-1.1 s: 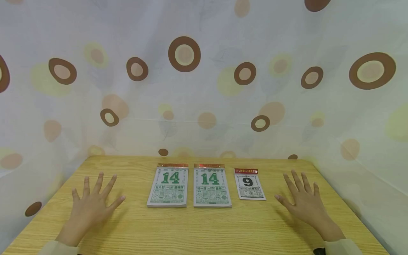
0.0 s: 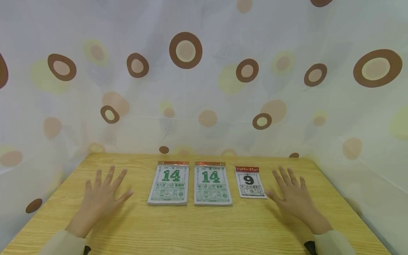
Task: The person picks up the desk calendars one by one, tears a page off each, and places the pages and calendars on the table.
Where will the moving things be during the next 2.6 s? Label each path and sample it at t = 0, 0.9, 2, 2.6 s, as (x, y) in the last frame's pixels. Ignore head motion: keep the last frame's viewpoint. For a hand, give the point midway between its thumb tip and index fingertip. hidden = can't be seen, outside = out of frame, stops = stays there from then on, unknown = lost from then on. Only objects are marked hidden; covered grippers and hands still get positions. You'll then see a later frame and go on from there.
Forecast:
left hand: (138, 178) (153, 179) (163, 167) (164, 162)
right hand: (272, 179) (239, 179) (206, 169) (197, 162)

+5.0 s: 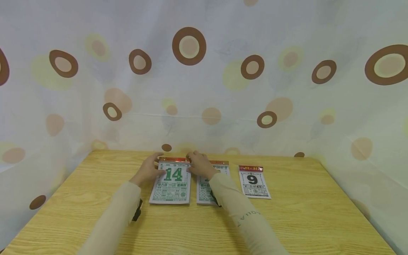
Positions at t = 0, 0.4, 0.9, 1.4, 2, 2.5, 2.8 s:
green and white tear-off calendar: (172, 181) (171, 181) (171, 181) (171, 179) (172, 173) (174, 166) (177, 163)
thin calendar page with green 14: (172, 182) (171, 182) (171, 182) (171, 182) (172, 176) (174, 169) (177, 166)
left hand: (171, 161) (167, 158) (168, 157) (168, 154) (167, 149) (171, 143) (173, 140)
right hand: (191, 162) (191, 159) (190, 157) (189, 155) (191, 149) (194, 143) (196, 139)

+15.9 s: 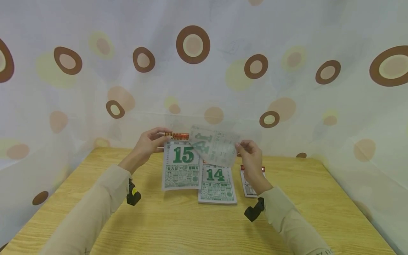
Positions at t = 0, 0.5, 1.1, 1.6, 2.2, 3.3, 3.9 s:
green and white tear-off calendar: (182, 161) (184, 161) (184, 161) (184, 161) (176, 161) (172, 170) (167, 164)
thin calendar page with green 14: (214, 145) (215, 145) (215, 146) (219, 145) (225, 137) (232, 134) (236, 137)
left hand: (177, 134) (178, 134) (178, 134) (176, 133) (170, 134) (170, 138) (164, 134)
right hand: (240, 144) (241, 143) (241, 143) (244, 143) (251, 139) (257, 135) (260, 137)

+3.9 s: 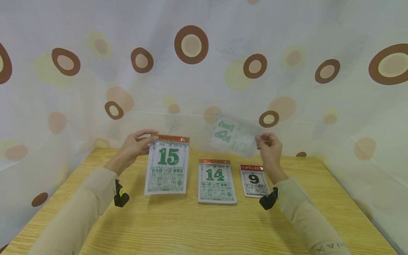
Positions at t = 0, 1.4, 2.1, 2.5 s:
thin calendar page with green 14: (235, 136) (204, 163) (190, 179) (184, 180)
left hand: (164, 134) (171, 135) (172, 138) (172, 141)
right hand: (260, 136) (228, 155) (212, 164) (207, 165)

